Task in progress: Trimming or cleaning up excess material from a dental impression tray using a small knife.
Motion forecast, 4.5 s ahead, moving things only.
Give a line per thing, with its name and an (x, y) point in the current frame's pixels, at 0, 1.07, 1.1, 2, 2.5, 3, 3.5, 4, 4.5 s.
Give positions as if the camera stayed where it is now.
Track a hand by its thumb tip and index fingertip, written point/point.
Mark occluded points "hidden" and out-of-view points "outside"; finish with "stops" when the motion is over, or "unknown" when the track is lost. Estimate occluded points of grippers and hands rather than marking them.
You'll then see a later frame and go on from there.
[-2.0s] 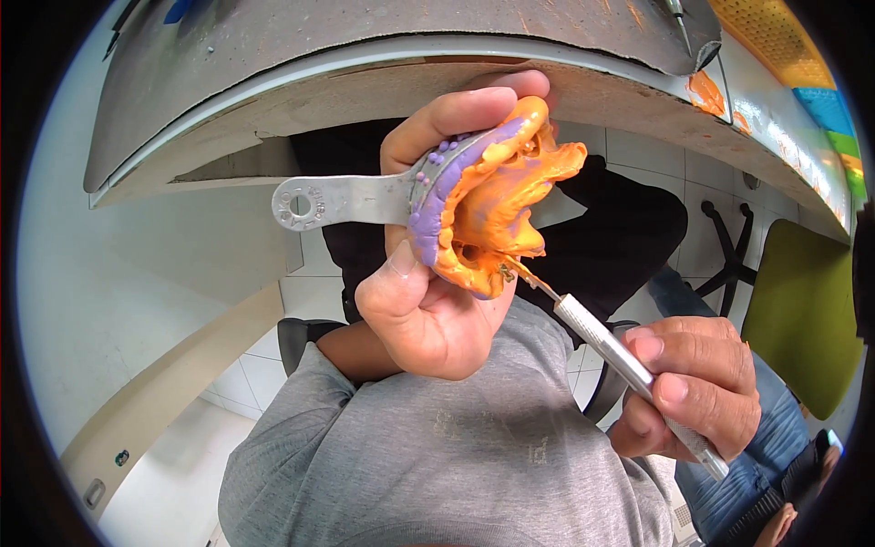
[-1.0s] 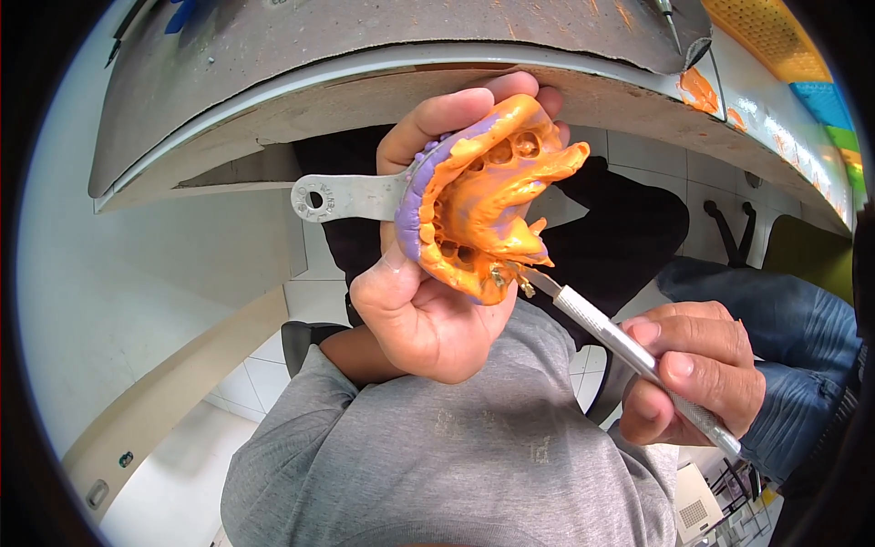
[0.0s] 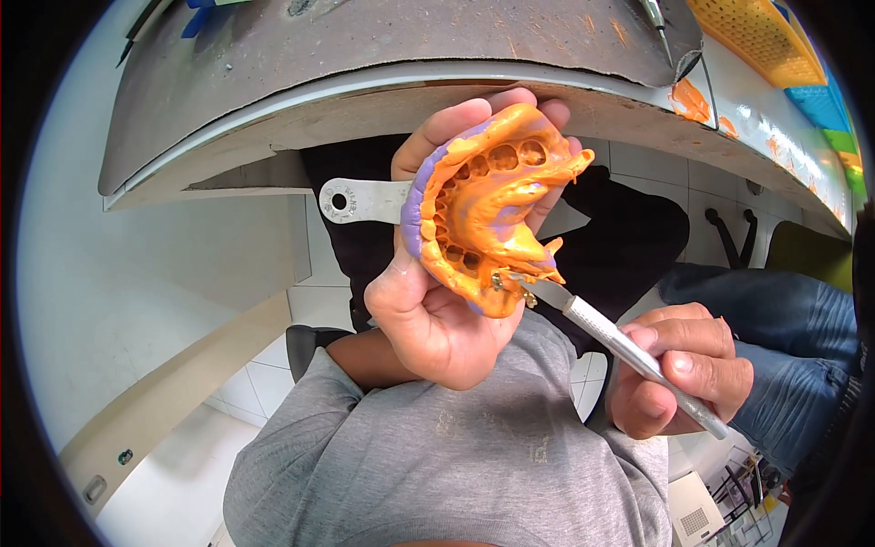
orange and purple dental impression tray: (479, 209) (477, 212) (476, 212) (453, 234) (448, 192) (457, 142) (510, 185) (575, 170) (533, 201)
small silver craft knife: (626, 350) (620, 343) (620, 342) (757, 276) (595, 323) (568, 246) (756, 208) (756, 155) (723, 168)
right hand: (605, 405)/(668, 355) (608, 394)/(660, 350) (608, 392)/(660, 349) (765, 347)/(778, 297) (564, 362)/(616, 335) (539, 274)/(576, 236) (760, 238)/(767, 213) (761, 164)/(763, 163) (733, 171)/(735, 166)

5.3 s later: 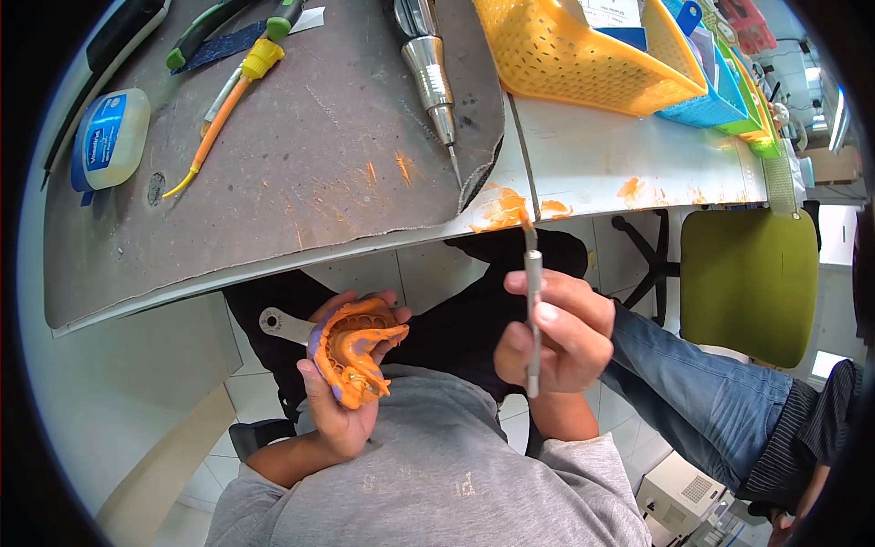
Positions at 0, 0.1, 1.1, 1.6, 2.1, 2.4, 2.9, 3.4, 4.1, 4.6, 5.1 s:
orange and purple dental impression tray: (351, 347) (353, 347) (382, 324) (388, 327) (391, 296) (401, 296) (393, 299) (371, 325) (276, 353) (222, 368) (165, 414)
small silver craft knife: (533, 294) (518, 286) (585, 308) (588, 306) (627, 272) (621, 315) (592, 357) (555, 406) (434, 427) (340, 467) (241, 529)
left hand: (290, 363)/(351, 291) (289, 363)/(353, 290) (334, 329)/(381, 289) (353, 337)/(380, 283) (350, 318)/(373, 262) (335, 314)/(366, 255) (351, 338)/(368, 272) (312, 360)/(342, 270) unknown
right hand: (504, 318)/(545, 303) (487, 306)/(528, 293) (585, 314)/(604, 304) (587, 309)/(602, 300) (661, 309)/(648, 280) (665, 348)/(645, 312) (630, 404)/(614, 357) (554, 431)/(574, 410) (438, 450)/(449, 432) (355, 490)/(345, 481) (265, 541)/(226, 546)

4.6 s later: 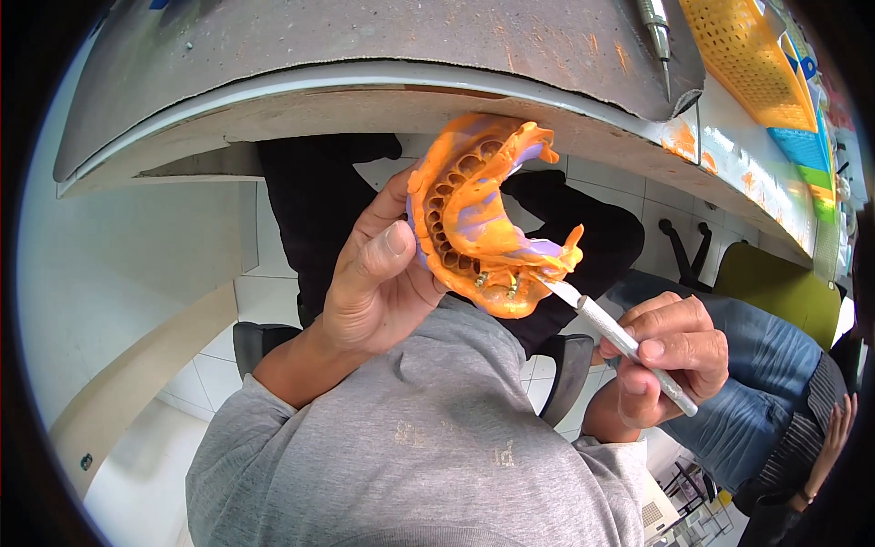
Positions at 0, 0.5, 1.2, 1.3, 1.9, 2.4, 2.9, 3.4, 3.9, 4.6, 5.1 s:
orange and purple dental impression tray: (470, 220) (345, 274) (365, 267) (365, 263) (426, 247) (407, 241) (377, 237) (352, 239) (529, 220) (659, 263) (662, 236)
small silver craft knife: (619, 339) (527, 439) (530, 521) (532, 515) (633, 438) (615, 444) (577, 446) (551, 456) (710, 374) (789, 334) (781, 303)
left hand: (402, 224)/(466, 162) (264, 295)/(337, 198) (280, 293)/(338, 183) (280, 290)/(339, 181) (341, 268)/(411, 165) (308, 260)/(383, 160) (288, 256)/(371, 156) (266, 256)/(345, 162) (459, 239)/(505, 159) (655, 314)/(643, 197) (661, 272)/(666, 170)
right hand: (613, 369)/(651, 343) (511, 457)/(539, 471) outside/(575, 527) outside/(573, 522) (594, 458)/(669, 447) (567, 465)/(651, 457) (532, 468)/(617, 459) (521, 477)/(587, 485) (679, 399)/(738, 376) (789, 344)/(797, 323) (779, 314)/(785, 287)

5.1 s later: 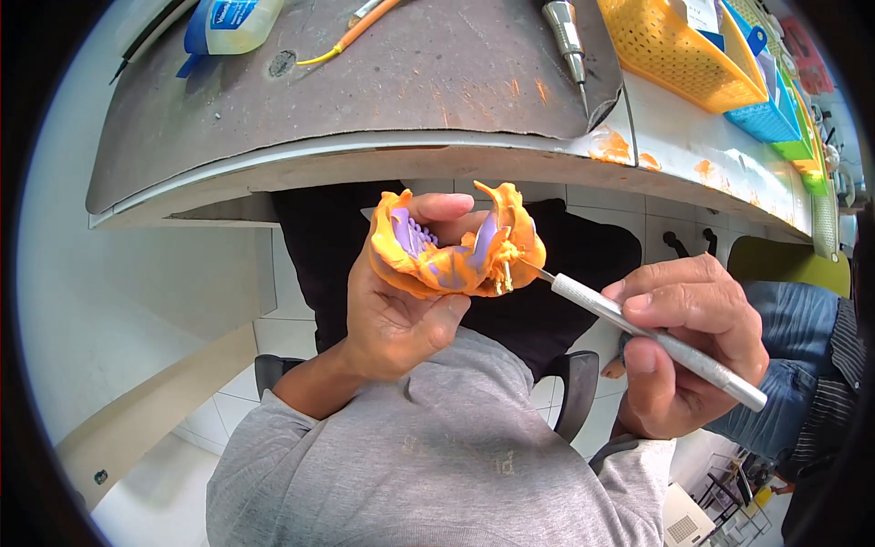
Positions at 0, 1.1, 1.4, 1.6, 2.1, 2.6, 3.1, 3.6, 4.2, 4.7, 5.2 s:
orange and purple dental impression tray: (457, 260) (468, 214) (467, 213) (468, 214) (469, 213) (474, 212) (478, 209) (475, 213) (479, 213) (489, 216) (493, 220)
small silver craft knife: (637, 325) (619, 276) (616, 271) (614, 272) (617, 273) (622, 275) (624, 271) (620, 268) (620, 269) (627, 276) (628, 272)
left hand: (469, 298)/(451, 189) (479, 256)/(462, 162) (480, 256)/(454, 156) (481, 255)/(458, 158) (482, 256)/(460, 158) (483, 252)/(472, 160) (484, 253)/(473, 163) (487, 257)/(465, 160) (488, 259)/(460, 161) (503, 267)/(475, 167) (511, 272)/(488, 182)
right hand: (630, 342)/(648, 299) (609, 282)/(628, 263) (606, 287)/(625, 262) (606, 290)/(625, 266) (609, 289)/(626, 264) (610, 294)/(621, 269) (613, 288)/(632, 261) (608, 291)/(629, 265) (609, 295)/(633, 271) (607, 296)/(644, 279) (611, 290)/(647, 273)

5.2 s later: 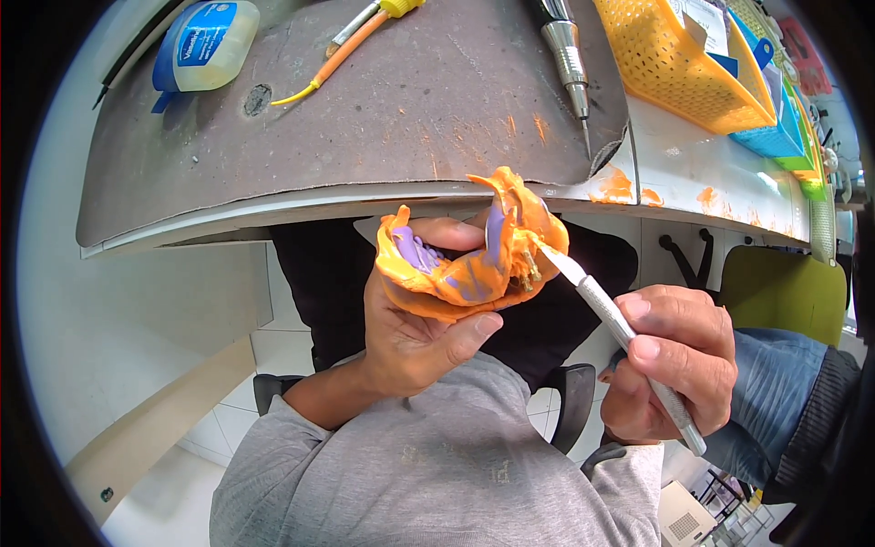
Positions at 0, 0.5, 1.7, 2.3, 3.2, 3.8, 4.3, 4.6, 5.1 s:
orange and purple dental impression tray: (470, 267) (463, 273) (456, 280) (451, 274) (462, 335) (469, 338) (472, 325) (468, 323) (453, 319)
small silver craft knife: (622, 336) (614, 346) (601, 356) (622, 373) (681, 304) (681, 288) (668, 267) (659, 276) (657, 295)
left hand: (492, 323)/(464, 223) (490, 332)/(454, 244) (491, 344)/(452, 254) (494, 357)/(436, 189) (473, 396)/(457, 311) (470, 405)/(462, 312) (469, 389)/(464, 277) (464, 384)/(458, 275) (449, 381)/(437, 270)
right hand: (601, 350)/(643, 345) (589, 359)/(627, 351) (596, 385)/(623, 365) (617, 377)/(646, 382) (690, 324)/(706, 306) (702, 295)/(703, 290) (685, 272)/(684, 269) (679, 281)/(676, 277) (652, 319)/(667, 291)

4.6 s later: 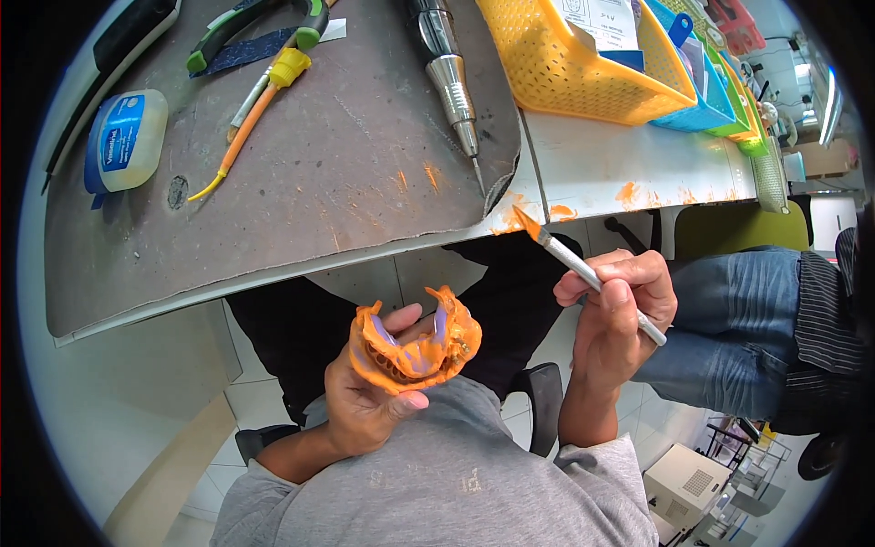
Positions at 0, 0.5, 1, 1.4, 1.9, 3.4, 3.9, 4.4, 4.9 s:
orange and purple dental impression tray: (417, 351) (402, 350) (392, 348) (390, 345) (386, 338) (321, 363) hidden (52, 252) (57, 242)
small silver craft knife: (591, 275) (590, 295) (568, 273) (570, 301) (613, 291) (605, 332) (617, 316) (604, 313) (571, 320)
left hand: (425, 408)/(400, 308) (410, 409)/(380, 306) (401, 407)/(376, 306) (400, 401)/(372, 303) (408, 391)/(370, 297) (336, 429)/(257, 304) unknown
right hand: (612, 276)/(608, 273) (590, 318)/(601, 289) (548, 275)/(571, 265) (552, 311)/(574, 302) (619, 285)/(624, 286) (589, 323)/(619, 319) (629, 316)/(631, 307) (619, 310)/(613, 312) (554, 309)/(581, 319)

